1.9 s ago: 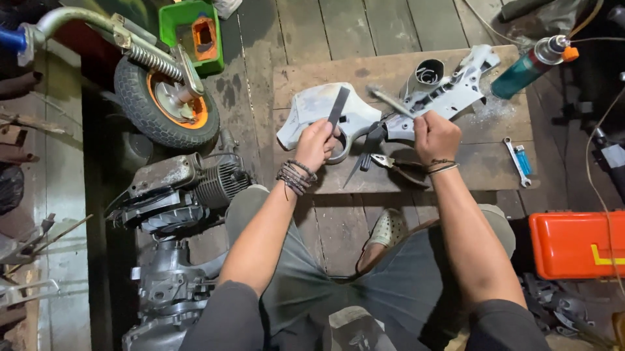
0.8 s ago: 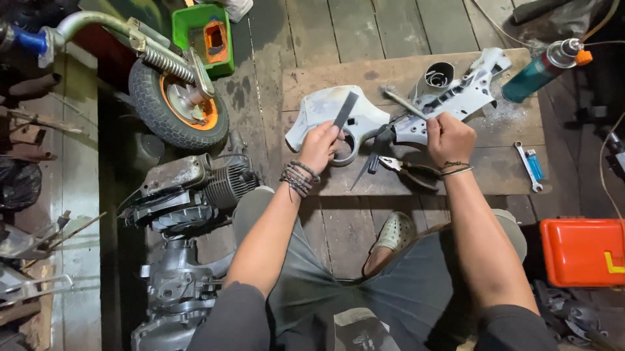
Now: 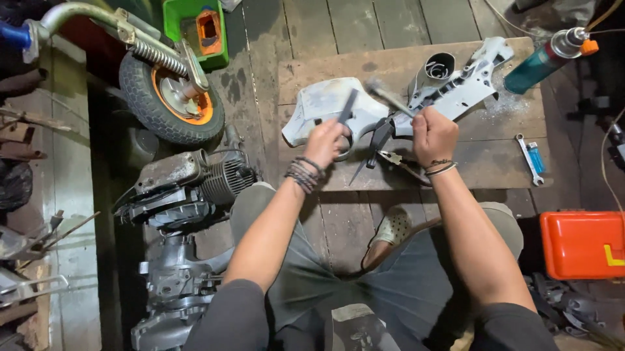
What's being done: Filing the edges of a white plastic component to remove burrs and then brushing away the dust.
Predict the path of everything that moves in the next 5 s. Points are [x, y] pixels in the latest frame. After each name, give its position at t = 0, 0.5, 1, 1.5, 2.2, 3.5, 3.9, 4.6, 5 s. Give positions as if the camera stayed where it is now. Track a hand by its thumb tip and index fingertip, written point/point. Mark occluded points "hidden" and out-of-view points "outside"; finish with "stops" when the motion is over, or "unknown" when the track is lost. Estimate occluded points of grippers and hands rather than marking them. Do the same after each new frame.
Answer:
flat metal file: [345, 113] [332, 106] [345, 120] [346, 127] [345, 126] [340, 121] [350, 128] [349, 128] [326, 108]
wire brush with red handle: [400, 105] [398, 108] [390, 116] [378, 121] [380, 122] [379, 118] [374, 121] [375, 121] [396, 107]
left hand: [339, 124]/[345, 131] [325, 121]/[333, 127] [338, 129]/[345, 135] [346, 129]/[349, 136] [338, 135]/[342, 138] [332, 130]/[339, 133] [346, 129]/[351, 134] [347, 129]/[352, 134] [319, 123]/[328, 131]
right hand: [417, 116]/[417, 126] [416, 118]/[426, 128] [407, 123]/[413, 129] [391, 125]/[397, 128] [392, 124]/[399, 130] [394, 124]/[401, 127] [386, 123]/[397, 130] [387, 123]/[399, 130] [412, 115]/[421, 126]

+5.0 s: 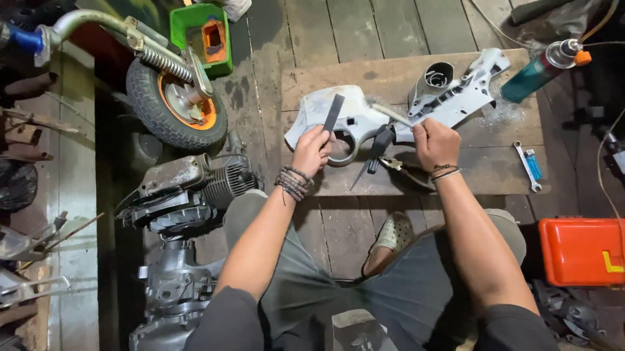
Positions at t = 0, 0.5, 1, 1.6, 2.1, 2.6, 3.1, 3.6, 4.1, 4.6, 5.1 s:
flat metal file: [332, 117] [341, 125] [345, 126] [346, 126] [353, 134] [345, 116] [346, 118] [341, 123] [340, 133] [339, 139] [338, 141]
wire brush with red handle: [399, 118] [390, 125] [390, 125] [396, 122] [379, 124] [387, 115] [406, 107] [410, 114] [398, 125] [396, 131] [388, 140]
left hand: [325, 131]/[333, 139] [331, 135]/[339, 144] [336, 135]/[344, 143] [337, 138]/[344, 139] [349, 138]/[352, 142] [337, 127]/[345, 137] [337, 129]/[345, 138] [330, 136]/[338, 145] [331, 136]/[323, 152] [328, 137]/[322, 156] [328, 141]/[319, 155]
right hand: [414, 126]/[423, 136] [404, 134]/[414, 143] [405, 131]/[410, 138] [411, 128]/[418, 137] [392, 127]/[398, 132] [405, 122]/[409, 133] [425, 119]/[423, 134] [426, 123]/[436, 137] [417, 133]/[426, 146] [414, 137]/[419, 150] [406, 142]/[410, 156]

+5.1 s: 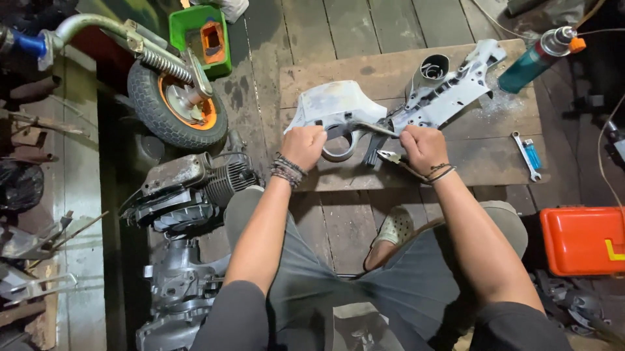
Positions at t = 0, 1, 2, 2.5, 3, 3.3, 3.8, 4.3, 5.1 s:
flat metal file: [334, 133] [331, 101] [341, 127] [362, 145] [363, 136] [367, 116] [349, 121] [339, 125] [333, 131]
wire brush with red handle: [384, 131] [395, 105] [402, 110] [391, 97] [406, 89] [433, 84] [410, 90] [388, 126] [392, 139]
left hand: [324, 133]/[315, 147] [322, 112]/[336, 118] [330, 126]/[327, 141] [351, 140]/[344, 153] [355, 137]/[350, 128] [348, 124]/[340, 138] [338, 113]/[341, 124] [330, 114]/[333, 121] [328, 121]/[331, 129]
right hand: [402, 132]/[407, 146] [412, 115]/[421, 131] [422, 120]/[435, 135] [378, 133]/[388, 132] [384, 131]/[393, 130] [397, 120]/[405, 121] [382, 135]/[394, 133] [396, 152]/[408, 149] [406, 143]/[415, 143]

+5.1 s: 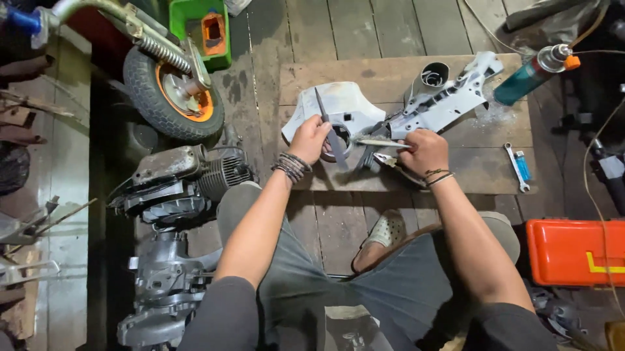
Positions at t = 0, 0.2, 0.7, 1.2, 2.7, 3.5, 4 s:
flat metal file: [331, 134] [337, 129] [330, 131] [327, 126] [323, 125] [339, 129] [344, 131]
wire brush with red handle: [389, 143] [369, 154] [376, 147] [377, 137] [380, 138] [370, 146] [373, 142]
left hand: [327, 124]/[329, 131] [333, 125]/[333, 133] [328, 125]/[330, 132] [322, 118]/[325, 125] [318, 115]/[323, 121] [338, 122]/[340, 131] [342, 126]/[345, 134]
right hand: [402, 148]/[411, 148] [380, 149]/[387, 153] [387, 142]/[393, 142] [390, 134]/[394, 136] [386, 132]/[393, 135] [367, 134]/[383, 140] [371, 132]/[383, 138]

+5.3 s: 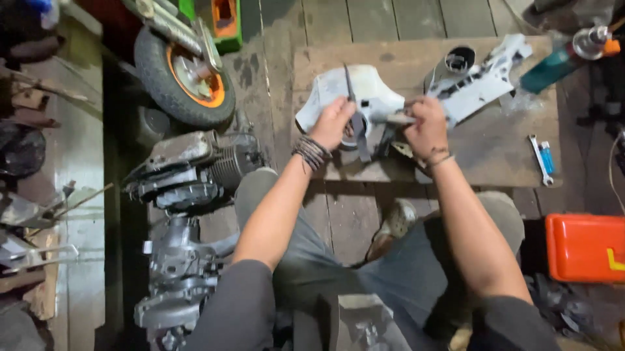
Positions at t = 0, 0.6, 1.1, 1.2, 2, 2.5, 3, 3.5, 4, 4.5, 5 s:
flat metal file: [356, 117] [362, 128] [356, 127] [347, 123] [385, 140] [380, 145] [365, 112] [354, 103] [357, 106] [336, 94] [314, 86]
wire brush with red handle: [393, 118] [389, 138] [384, 135] [391, 124] [418, 99] [432, 89] [393, 95] [387, 92] [385, 98] stops
left hand: [352, 105]/[355, 114] [358, 122]/[359, 130] [353, 116]/[353, 126] [342, 112]/[346, 121] [381, 144]/[386, 136] [373, 133]/[377, 129] [356, 129]/[361, 128] [347, 118]/[351, 123] [346, 118]/[352, 124] [331, 110]/[336, 117] [309, 102]/[318, 108]
right hand: [412, 123]/[410, 120] [387, 125]/[399, 132] [386, 129]/[395, 131] [403, 128]/[410, 127] [392, 117]/[388, 124] [397, 113]/[401, 110] [382, 119]/[393, 105] [394, 115]/[399, 107] [395, 119]/[397, 101] [401, 123]/[406, 94] [397, 123]/[401, 97]

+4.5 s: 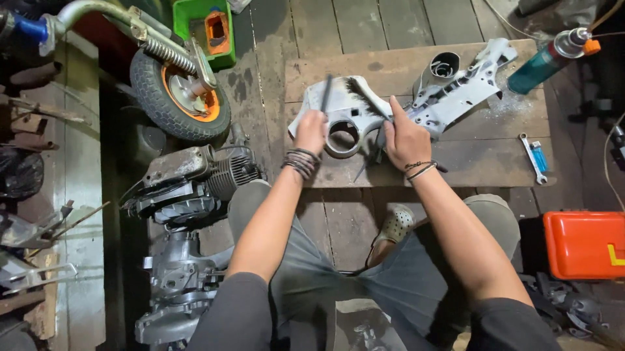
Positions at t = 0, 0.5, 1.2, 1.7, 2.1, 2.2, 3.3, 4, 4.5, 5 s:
flat metal file: [325, 99] [303, 93] [334, 103] [329, 108] [330, 105] [328, 102] [325, 119] [344, 134] [343, 134] [341, 130]
wire brush with red handle: [376, 103] [373, 105] [372, 101] [385, 101] [375, 104] [381, 104] [391, 107] [409, 106] [405, 112] [403, 113]
left hand: [321, 115]/[326, 122] [298, 109]/[308, 114] [327, 115]/[332, 121] [322, 120]/[328, 127] [324, 113]/[326, 128] [325, 112]/[325, 127] [330, 123]/[317, 134] [341, 136]/[326, 143] [339, 136]/[326, 144] [336, 132]/[324, 141]
right hand: [389, 124]/[391, 95] [385, 124]/[387, 99] [383, 118]/[385, 93] [395, 118]/[397, 99] [387, 122]/[387, 106] [390, 120]/[392, 103] [410, 110]/[402, 109] [428, 113]/[415, 107] [423, 116]/[412, 112] [423, 116]/[410, 113]

